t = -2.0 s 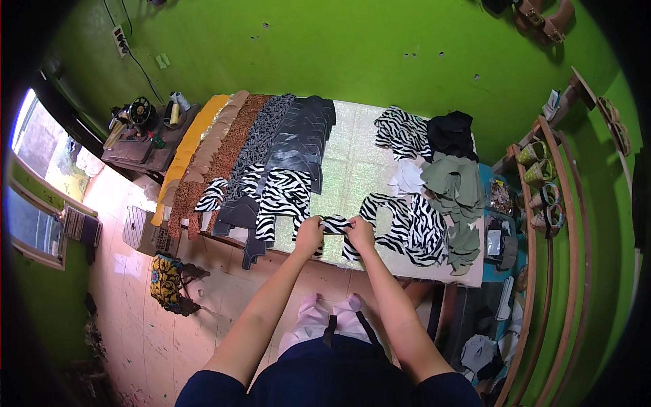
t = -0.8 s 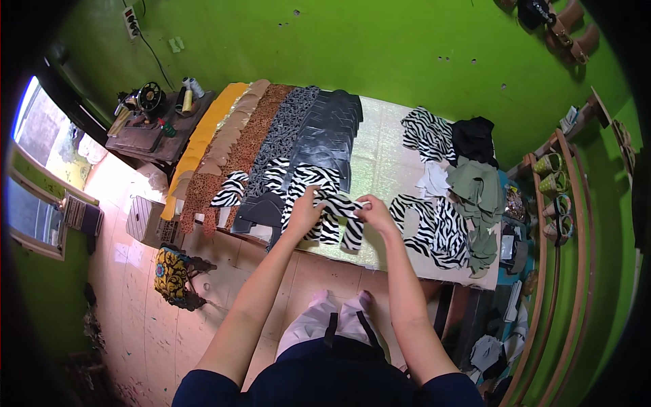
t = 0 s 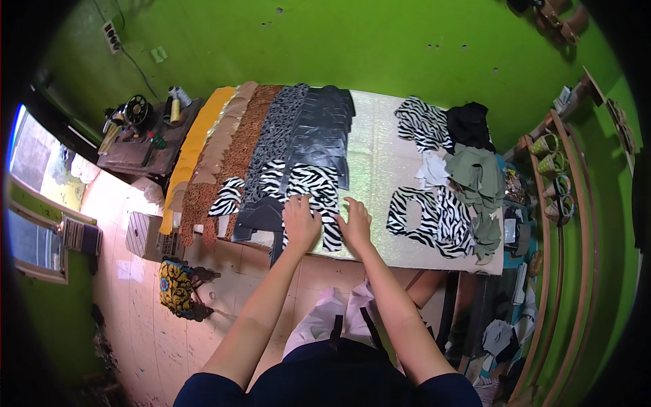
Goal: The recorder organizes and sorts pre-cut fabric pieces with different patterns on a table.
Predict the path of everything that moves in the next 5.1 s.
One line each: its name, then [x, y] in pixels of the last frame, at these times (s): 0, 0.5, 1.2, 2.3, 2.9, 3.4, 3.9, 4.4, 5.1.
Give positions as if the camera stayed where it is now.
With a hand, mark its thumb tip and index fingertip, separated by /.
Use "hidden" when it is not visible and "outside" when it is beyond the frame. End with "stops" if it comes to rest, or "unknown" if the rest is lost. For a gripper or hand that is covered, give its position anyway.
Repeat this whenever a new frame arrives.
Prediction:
zebra-print U-shaped fabric piece: [324, 211] [310, 216] [310, 216] [310, 216] [310, 216] [310, 216] [310, 216] [310, 216] hidden
zebra-print U-shaped fabric piece: [413, 194] [409, 196] [411, 184] [367, 223] [380, 247] [362, 225] [368, 226] [367, 224] [313, 217]
zebra-print U-shaped fabric piece: [421, 237] [421, 237] [421, 237] [430, 229] [377, 221] [366, 224] [371, 225] [369, 224] [313, 216]
left hand: [314, 212]/[310, 198] [396, 217]/[384, 209] [397, 200]/[382, 182] [390, 241]/[386, 224] [365, 220]/[359, 223] [351, 228]/[342, 230] [349, 228]/[344, 219] [351, 227]/[345, 222] [295, 219]/[291, 208]
right hand: [341, 216]/[348, 200] [415, 213]/[429, 206] [417, 195]/[429, 180] [418, 237]/[416, 227] [386, 226]/[389, 225] [380, 229]/[384, 231] [384, 234]/[398, 231] [385, 230]/[390, 231] [331, 219]/[338, 223]

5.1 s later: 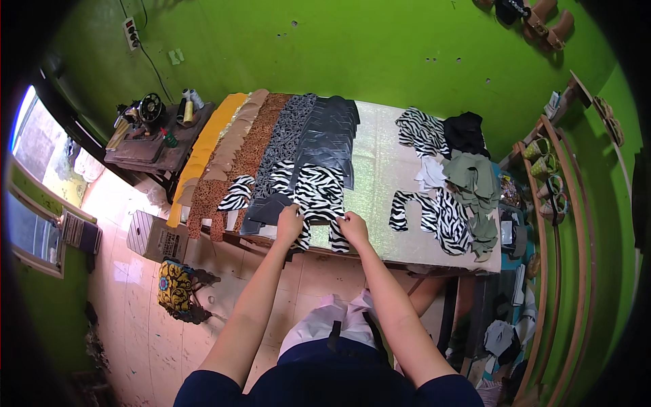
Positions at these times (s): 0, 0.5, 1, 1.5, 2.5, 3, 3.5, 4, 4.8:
zebra-print U-shaped fabric piece: [413, 196] [413, 196] [413, 196] [413, 196] [413, 196] [413, 196] [408, 200] [399, 196] [392, 224]
left hand: [303, 216]/[299, 206] [301, 219]/[298, 206] [309, 227]/[298, 200] [312, 228]/[303, 199] [320, 220]/[311, 193] [353, 221]/[354, 200] [400, 226]/[389, 202] [392, 215]/[377, 192] [383, 241]/[381, 223]
right hand: [337, 216]/[344, 222] [335, 223]/[346, 217] [334, 217]/[348, 201] [326, 202]/[333, 201] [332, 212]/[341, 193] [383, 211]/[395, 197] [415, 216]/[427, 212] [408, 208]/[412, 201] [417, 234]/[422, 231]

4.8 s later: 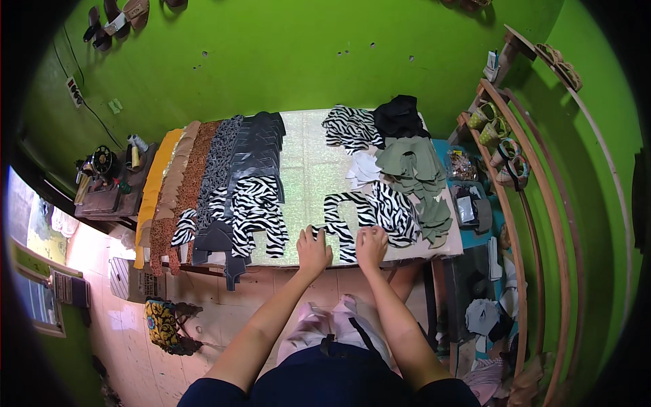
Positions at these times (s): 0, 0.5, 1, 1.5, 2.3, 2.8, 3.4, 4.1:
zebra-print U-shaped fabric piece: [332, 229] [324, 230] [324, 230] [324, 230] [329, 232] [329, 233] [304, 220] [265, 228]
zebra-print U-shaped fabric piece: hidden [385, 205] [391, 202] [348, 217] [328, 230] [327, 232] [301, 220] [261, 227]
left hand: [327, 247]/[320, 229] [375, 234]/[374, 217] [379, 223]/[375, 209] [334, 223]/[327, 219] [314, 238]/[312, 228] [313, 234]/[309, 226] [289, 227]/[281, 218] [247, 232]/[245, 218]
right hand: [360, 233]/[365, 229] [382, 216]/[397, 209] [393, 196]/[396, 195] [356, 219]/[357, 216] [341, 232]/[353, 225] [343, 233]/[358, 226] [317, 225]/[327, 222] [281, 230]/[289, 219]

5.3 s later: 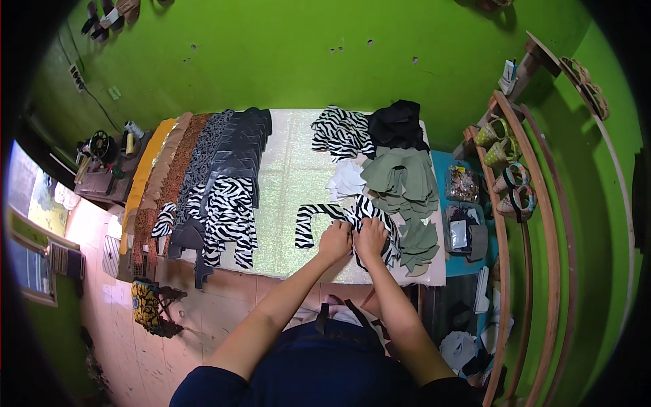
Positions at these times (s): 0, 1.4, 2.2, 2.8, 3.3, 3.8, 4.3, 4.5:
zebra-print U-shaped fabric piece: [319, 210] [318, 212] [320, 215] [273, 216] [235, 233] [233, 236] hidden hidden
zebra-print U-shaped fabric piece: [356, 226] [318, 210] [320, 212] [272, 214] [234, 232] [231, 235] stops
left hand: [349, 236]/[348, 227] [311, 220]/[305, 209] [314, 222]/[308, 214] [262, 225]/[258, 214] [219, 235]/[220, 228] [221, 238]/[221, 228] [301, 238]/[302, 231] [330, 237]/[332, 231]
right hand: [356, 232]/[364, 224] [328, 219]/[330, 205] [330, 219]/[327, 209] [291, 222]/[292, 214] [251, 239]/[255, 228] [252, 242]/[255, 231] [319, 233]/[321, 223] [357, 231]/[368, 219]

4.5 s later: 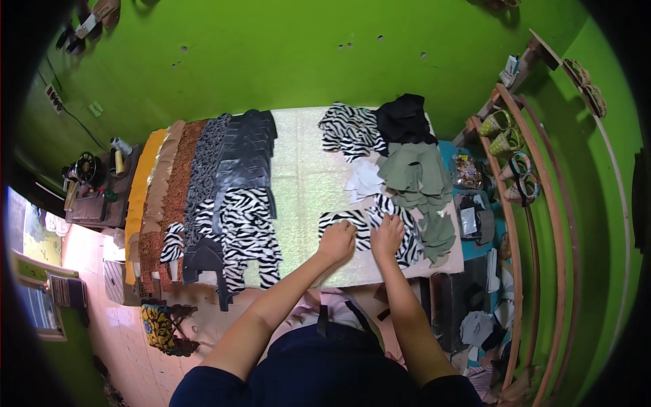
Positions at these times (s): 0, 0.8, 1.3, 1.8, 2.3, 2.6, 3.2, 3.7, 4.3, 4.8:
zebra-print U-shaped fabric piece: [344, 217] [354, 213] [354, 213] [354, 213] [357, 219] [350, 230] [226, 283] [213, 293] hidden hidden
zebra-print U-shaped fabric piece: [387, 212] [370, 210] [339, 215] [334, 219] [341, 218] [340, 221] [255, 243] [251, 254] stops
left hand: [353, 238]/[353, 232] [361, 213]/[358, 210] [327, 221]/[321, 222] [321, 228]/[312, 224] [325, 221]/[327, 211] [321, 223]/[321, 216] [244, 246]/[236, 234] [237, 257]/[234, 244] [307, 235]/[307, 226] [335, 159]/[329, 150]
right hand: [376, 228]/[387, 215] [375, 216]/[377, 205] [352, 214]/[352, 209] [348, 219]/[354, 207] [352, 224]/[356, 212] [351, 223]/[353, 214] [274, 247]/[281, 233] [270, 258]/[276, 241] [317, 232]/[319, 223] [367, 146]/[374, 136]

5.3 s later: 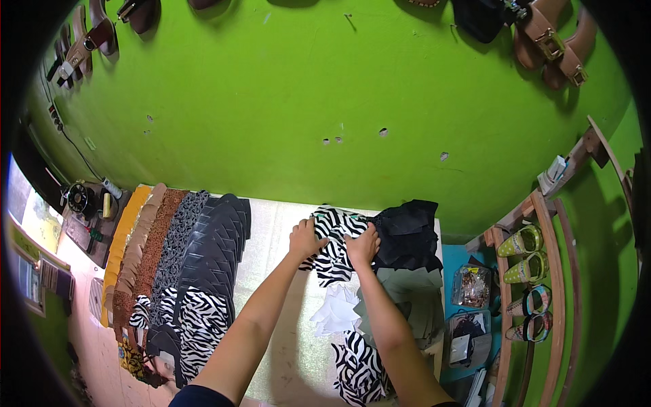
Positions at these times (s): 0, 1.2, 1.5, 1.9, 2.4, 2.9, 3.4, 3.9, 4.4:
bundle of zebra-print fabric pieces: [335, 245] [315, 362] [323, 374] [321, 389] stops
zebra-print U-shaped fabric piece: hidden hidden hidden [312, 361] [261, 359] [259, 367] stops
zebra-print U-shaped fabric piece: hidden hidden hidden hidden hidden hidden [368, 345] [364, 344] [333, 339]
left hand: [327, 241]/[310, 218] [302, 346]/[301, 322] [317, 364]/[311, 343] [302, 354]/[298, 337] [253, 358]/[244, 339] [335, 382]/[340, 368] [360, 368]/[361, 355] [357, 366]/[358, 350] [325, 349]/[323, 341]
right hand: [347, 235]/[369, 224] [332, 339]/[335, 324] [346, 356]/[359, 341] [329, 359]/[350, 336] [279, 359]/[290, 344] [380, 362]/[390, 352] [371, 346]/[381, 337] [366, 345]/[375, 338] [346, 341]/[348, 333]

